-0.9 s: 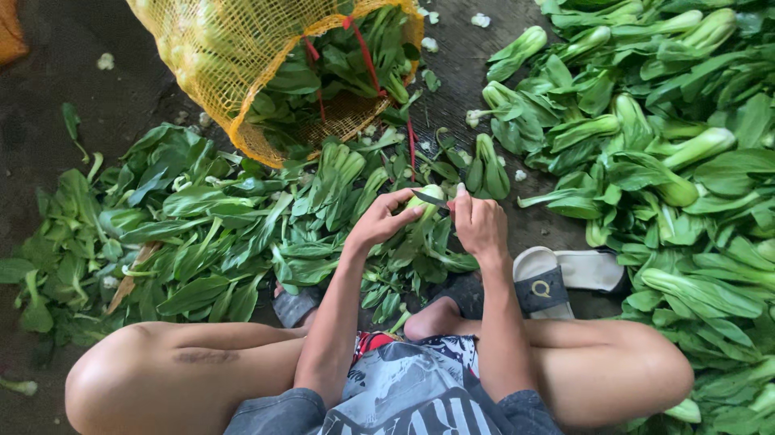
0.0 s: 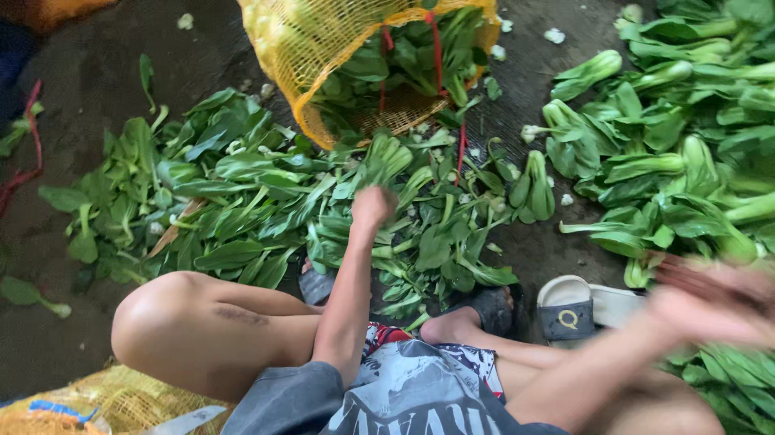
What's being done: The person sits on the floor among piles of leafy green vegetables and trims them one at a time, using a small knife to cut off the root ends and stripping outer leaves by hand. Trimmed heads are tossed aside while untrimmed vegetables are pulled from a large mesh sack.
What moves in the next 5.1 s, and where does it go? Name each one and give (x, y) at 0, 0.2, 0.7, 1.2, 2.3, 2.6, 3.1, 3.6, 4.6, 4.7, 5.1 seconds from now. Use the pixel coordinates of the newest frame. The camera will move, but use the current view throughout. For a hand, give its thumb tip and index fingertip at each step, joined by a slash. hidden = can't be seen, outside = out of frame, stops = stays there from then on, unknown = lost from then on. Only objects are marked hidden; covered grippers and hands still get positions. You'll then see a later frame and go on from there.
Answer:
small knife: (696, 283) (722, 319) (609, 201) (481, 204) (516, 195) (526, 192) (464, 221) (458, 234) (534, 197) (536, 197) (473, 208)
bunch of bok choy: (380, 169) (389, 168) (414, 190) (441, 203) (456, 220) (461, 222) (446, 230) (445, 238) (465, 233) (468, 232) (457, 228)
left hand: (405, 193)/(388, 191) (388, 142)/(368, 128) (418, 197)/(399, 166) (437, 217)/(449, 184) (454, 237)/(462, 197) (441, 226)/(446, 192) (447, 233)/(449, 221) (435, 246)/(441, 236) (420, 182)/(412, 169) (412, 175)/(407, 161) (453, 210)/(461, 180)
right hand: (738, 273)/(718, 264) outside/(769, 326) (579, 206)/(568, 207) (509, 204)/(493, 220) (483, 227)/(484, 206) (499, 219)/(503, 198) (464, 256)/(479, 230) (464, 262)/(482, 238) (484, 238)/(494, 210) (482, 236)/(499, 207) (463, 243)/(488, 213)

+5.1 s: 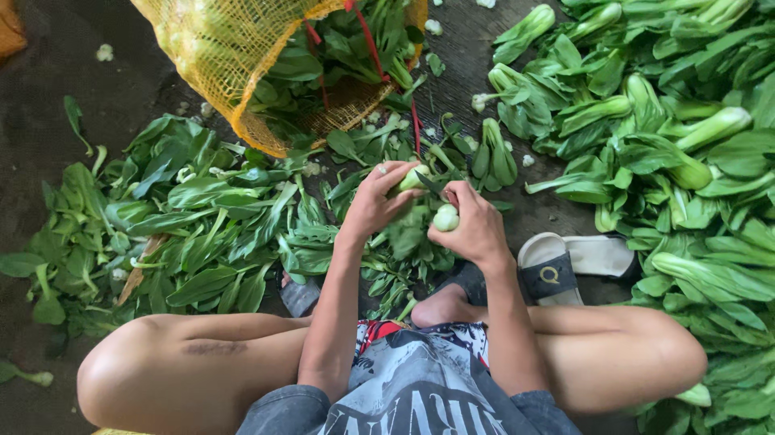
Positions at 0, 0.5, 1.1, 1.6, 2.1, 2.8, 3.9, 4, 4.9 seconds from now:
small knife: (434, 188) (463, 187) (472, 165) hidden hidden (462, 180) hidden hidden (754, 226)
bunch of bok choy: (421, 211) (433, 209) (433, 214) (455, 221) hidden hidden hidden hidden hidden
bok choy head: hidden hidden hidden (386, 183) (389, 181) (445, 188) (446, 197) (445, 194) hidden
left hand: (414, 194)/(416, 163) (415, 198)/(415, 168) (422, 190)/(425, 161) (358, 173)/(357, 178) (396, 176)/(380, 166) (446, 191)/(446, 178) (448, 200)/(453, 188) (447, 197)/(451, 180) (385, 179)/(389, 169)
right hand: (431, 225)/(449, 190) (456, 220)/(473, 187) (435, 213)/(441, 178) (476, 203)/(482, 177) unknown

